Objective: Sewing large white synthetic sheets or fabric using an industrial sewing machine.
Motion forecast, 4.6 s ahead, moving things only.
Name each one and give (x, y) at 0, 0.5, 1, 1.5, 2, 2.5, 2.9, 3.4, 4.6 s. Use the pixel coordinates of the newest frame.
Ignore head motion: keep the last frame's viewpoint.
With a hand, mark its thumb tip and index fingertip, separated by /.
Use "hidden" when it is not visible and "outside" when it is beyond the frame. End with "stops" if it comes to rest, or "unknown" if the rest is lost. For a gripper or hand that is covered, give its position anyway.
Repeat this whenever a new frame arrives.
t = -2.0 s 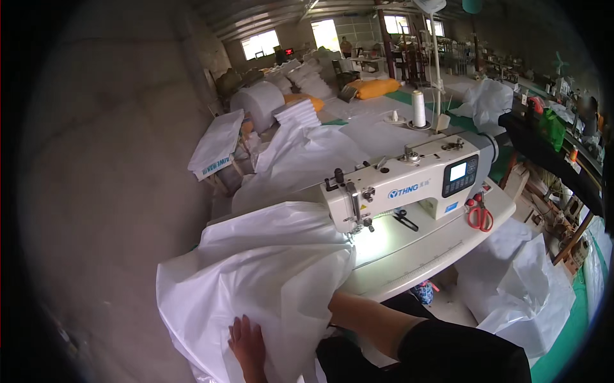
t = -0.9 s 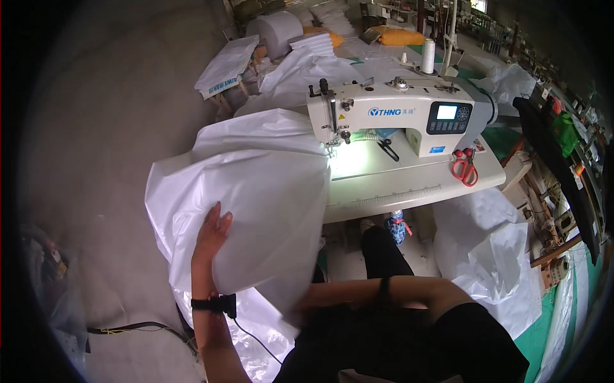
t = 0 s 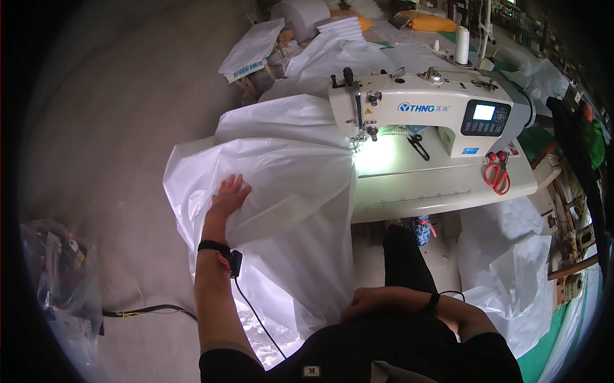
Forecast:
large white synthetic sheet with clear plastic liner: (269, 211) (267, 226) (265, 226) (274, 233) (270, 244) (264, 250) (267, 245) (272, 238) (273, 213)
left hand: (249, 192)/(240, 179) (306, 247)/(303, 222) (276, 231)/(281, 220) (332, 289)/(320, 284) (331, 292)/(328, 286) (337, 294)/(332, 294) (340, 297)/(334, 292) (357, 313)/(351, 311) (363, 257)/(359, 255)
right hand: (344, 316)/(348, 320) (348, 244)/(340, 242) (324, 190)/(322, 190) (343, 313)/(337, 313) (334, 339)/(334, 338) (331, 311)/(332, 306) (330, 342)/(327, 338) (369, 190)/(372, 187) (365, 218)/(369, 193)

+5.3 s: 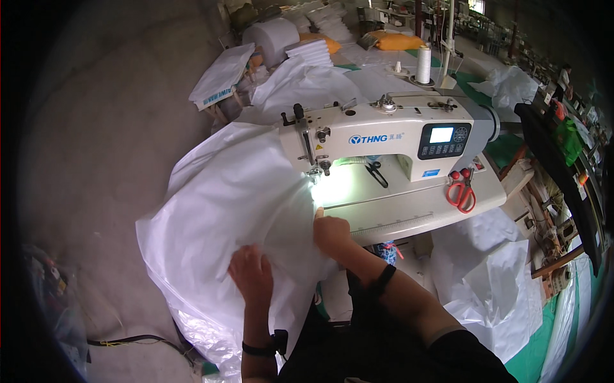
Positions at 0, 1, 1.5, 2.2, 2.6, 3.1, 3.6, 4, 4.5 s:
large white synthetic sheet with clear plastic liner: (235, 239) (227, 231) (244, 195) (241, 172) (239, 174) (240, 184) (241, 231) (239, 232) (233, 245)
left hand: (266, 257)/(255, 245) (273, 277)/(253, 261) (218, 250)/(208, 234) (207, 203)/(210, 191) (206, 224)/(207, 209) (215, 219)/(209, 208) (218, 229)/(218, 218) (215, 215)/(213, 208) (284, 262)/(280, 255)
right hand: (322, 227)/(323, 209) (303, 267)/(298, 265) (268, 259)/(266, 258) (235, 218)/(232, 217) (237, 229)/(233, 223) (248, 270)/(242, 252) (326, 318)/(325, 323) (316, 317)/(315, 320) (321, 289)/(316, 290)

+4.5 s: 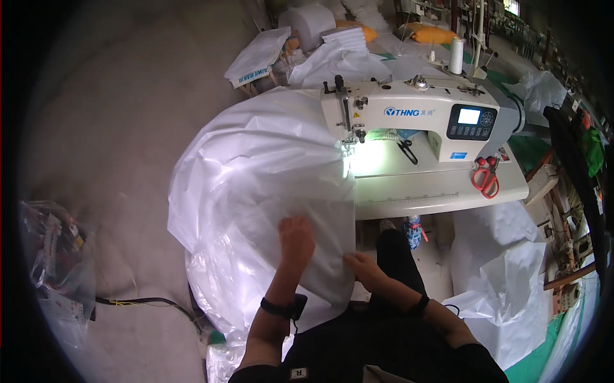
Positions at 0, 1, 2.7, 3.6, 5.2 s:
large white synthetic sheet with clear plastic liner: (264, 206) (262, 204) (267, 196) (280, 180) (252, 216)
left hand: (312, 226)/(308, 219) (348, 203)/(347, 202) (282, 204)/(272, 191) (259, 192)/(250, 180) (288, 223)/(276, 208)
right hand: (344, 258)/(338, 260) (352, 255)/(348, 260) (351, 196)/(355, 180) (353, 241)/(360, 235) unknown

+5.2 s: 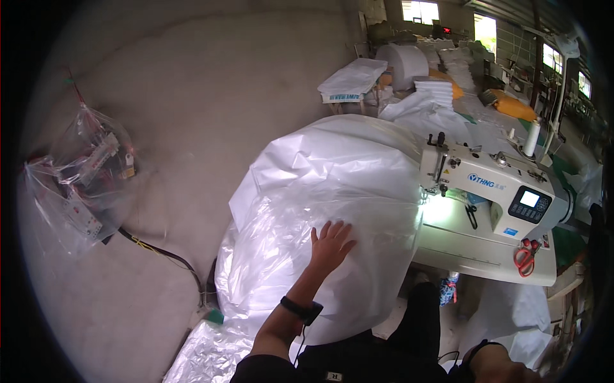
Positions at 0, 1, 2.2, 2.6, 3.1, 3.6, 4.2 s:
large white synthetic sheet with clear plastic liner: (321, 225) (337, 222) (341, 215) (346, 203) (339, 207) (339, 228) (337, 236)
left hand: (351, 243)/(346, 226) (358, 264)/(351, 246) (317, 235)/(311, 219) (329, 208)/(325, 194) (337, 196)/(335, 188) (363, 326)/(370, 320) (360, 286)/(361, 281)

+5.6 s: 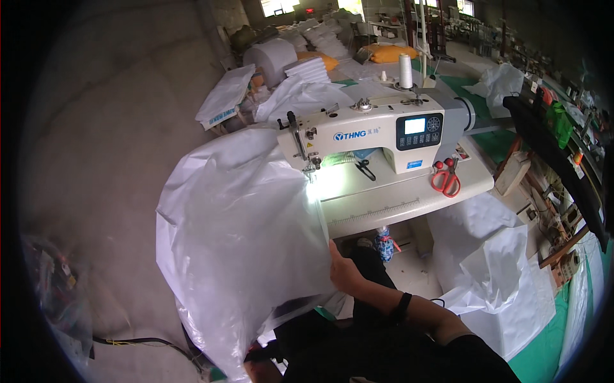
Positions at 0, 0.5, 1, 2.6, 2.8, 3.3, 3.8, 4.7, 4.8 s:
large white synthetic sheet with clear plastic liner: (242, 239) (234, 230) (235, 221) (227, 212) (223, 208) stops
left hand: (272, 327)/(266, 308) (173, 284)/(150, 273) (204, 225)/(199, 212) (257, 235)/(263, 216) (247, 219)/(239, 204) (269, 206)/(269, 194) (304, 203)/(302, 201) (310, 197)/(309, 198) (310, 197)/(309, 198)
right hand: (332, 266)/(332, 243) (322, 249)/(323, 225) (321, 220)/(322, 205) (319, 204)/(319, 192) (316, 204)/(317, 195) (323, 197)/(318, 197) (326, 208)/(318, 204) (318, 195)/(320, 196) (318, 195)/(320, 195)

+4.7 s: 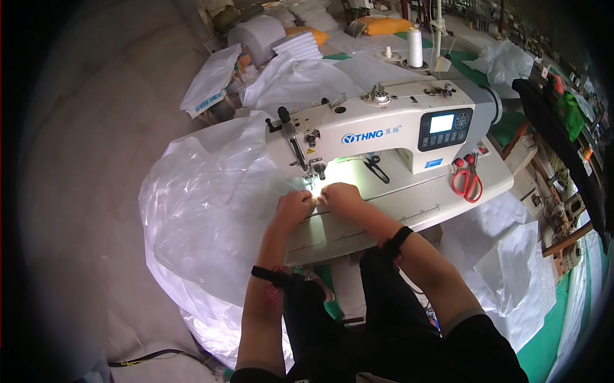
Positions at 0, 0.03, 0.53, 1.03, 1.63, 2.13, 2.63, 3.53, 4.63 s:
large white synthetic sheet with clear plastic liner: (213, 220) (213, 221) (214, 224) (214, 229) (214, 225) (214, 229) (211, 231) (246, 239) (225, 263)
left hand: (312, 201)/(311, 201) (312, 201)/(311, 201) (313, 201)/(308, 199) (312, 211)/(317, 201) (306, 200)/(309, 192) (303, 199)/(304, 188) (255, 243)/(252, 246) (227, 224)/(221, 213) (249, 256)/(240, 254)
right hand: (321, 199)/(323, 198) (320, 198)/(323, 198) (322, 196)/(327, 197) (324, 190)/(326, 191) (331, 204)/(331, 204) (330, 203)/(332, 205) (300, 248)/(298, 241) (356, 279)/(354, 276) (317, 347)/(313, 347)

